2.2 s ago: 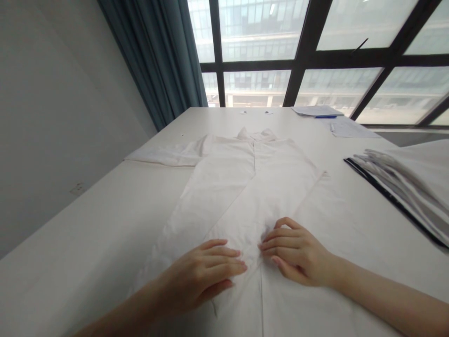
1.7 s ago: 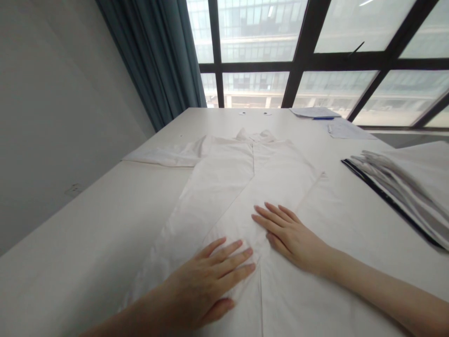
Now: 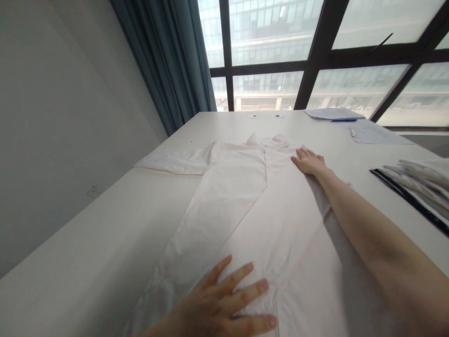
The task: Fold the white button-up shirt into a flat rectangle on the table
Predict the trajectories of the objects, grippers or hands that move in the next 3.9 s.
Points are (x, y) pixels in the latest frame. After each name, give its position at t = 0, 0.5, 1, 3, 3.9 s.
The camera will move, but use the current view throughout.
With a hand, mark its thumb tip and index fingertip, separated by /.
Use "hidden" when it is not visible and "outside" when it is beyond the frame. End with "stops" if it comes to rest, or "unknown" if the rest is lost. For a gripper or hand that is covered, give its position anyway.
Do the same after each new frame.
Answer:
left hand: (244, 333)/(276, 326) outside/(277, 320) outside/(280, 328) unknown
right hand: (291, 156)/(295, 151) (285, 176)/(282, 169) (315, 186)/(309, 176) (318, 183)/(311, 176) (319, 181)/(315, 170)

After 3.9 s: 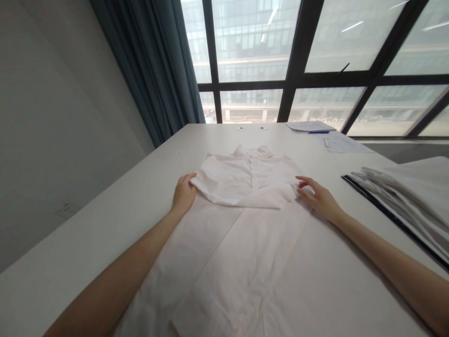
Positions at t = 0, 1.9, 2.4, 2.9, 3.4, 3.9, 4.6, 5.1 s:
left hand: (194, 183)/(197, 174) (190, 187)/(199, 177) (194, 187)/(201, 183) (212, 189)/(218, 186) (206, 197)/(220, 186) (209, 192)/(219, 190) (211, 194)/(217, 185) (224, 192)/(222, 179)
right hand: (298, 189)/(295, 179) (310, 220)/(321, 217) (315, 213)/(321, 215) (271, 239)/(252, 225) (291, 238)/(284, 234) (306, 243)/(299, 244) (272, 244)/(266, 239) (262, 266)/(242, 242)

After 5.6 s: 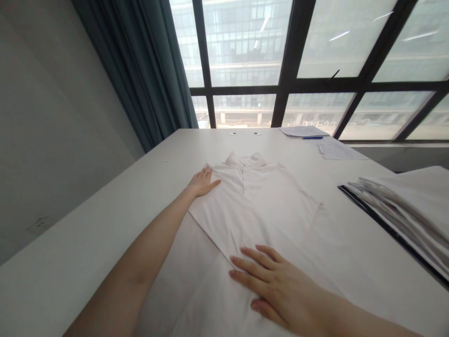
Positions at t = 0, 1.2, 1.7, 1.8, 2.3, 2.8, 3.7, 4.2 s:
white button-up shirt: (242, 239) (243, 240) (245, 244) (244, 244) (243, 253) (244, 267) stops
left hand: (220, 180)/(212, 169) (237, 196)/(230, 183) (221, 198)/(217, 184) (216, 196)/(211, 183) (208, 195)/(210, 186) (249, 265)/(258, 253) (222, 226)/(229, 211) (238, 237)/(242, 217)
right hand: (253, 311)/(228, 276) (255, 310)/(231, 276) (255, 314)/(231, 280) (255, 302)/(232, 276) (267, 257)/(253, 238) (288, 270)/(273, 244) (290, 280)/(274, 248) (291, 278)/(276, 246)

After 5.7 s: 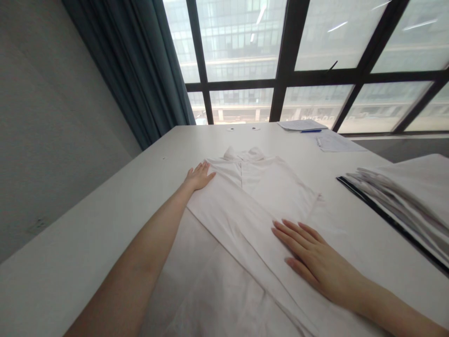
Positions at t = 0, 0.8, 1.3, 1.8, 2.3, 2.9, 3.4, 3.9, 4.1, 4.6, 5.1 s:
white button-up shirt: (241, 234) (242, 228) (243, 244) (241, 240) (242, 226) stops
left hand: (214, 172)/(208, 163) (210, 166)/(207, 157) (233, 199)/(234, 185) (234, 190)/(236, 183) (239, 174)/(239, 165) (222, 165)/(214, 146) (225, 168)/(232, 162) (227, 165)/(231, 162) (228, 166)/(231, 167) (229, 170)/(228, 160) (224, 166)/(225, 158)
right hand: (287, 259)/(272, 232) (286, 257)/(271, 229) (289, 262)/(273, 233) (287, 222)/(274, 202) (254, 162)/(260, 149) (260, 160)/(257, 160) (255, 161)/(255, 160) (262, 160)/(257, 155) (263, 162)/(256, 159) (259, 160)/(259, 156) (259, 158)/(257, 156)

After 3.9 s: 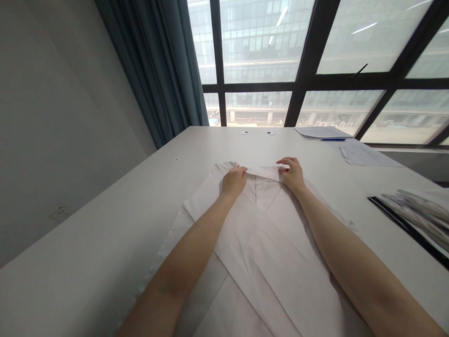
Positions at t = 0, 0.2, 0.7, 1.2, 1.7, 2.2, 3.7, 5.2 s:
left hand: (243, 173)/(247, 170) (244, 175)/(246, 175) (244, 178)/(243, 167) (239, 174)/(241, 164) (237, 177)/(239, 164) (248, 179)/(250, 170) (233, 173)/(235, 167) (257, 182)/(251, 172)
right hand: (281, 170)/(275, 164) (282, 172)/(274, 168) (278, 169)/(277, 166) (277, 168)/(275, 165) (280, 172)/(274, 166) (267, 175)/(262, 169) (279, 171)/(276, 168) (270, 176)/(262, 173)

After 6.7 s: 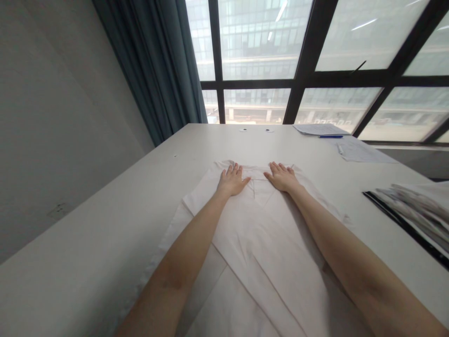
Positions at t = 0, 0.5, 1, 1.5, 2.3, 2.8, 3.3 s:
white button-up shirt: (254, 242) (253, 251) (255, 260) (255, 266) (255, 304) (258, 315) (258, 328)
left hand: (249, 177)/(241, 167) (243, 175)/(243, 168) (291, 239)/(281, 212) (290, 243)/(279, 213) (276, 249)/(267, 216) (203, 230)/(199, 211) outside/(292, 333)
right hand: (265, 173)/(268, 165) (284, 190)/(284, 180) (286, 195)/(285, 182) (319, 194)/(318, 184) (324, 334)/(302, 283) outside/(340, 315) outside

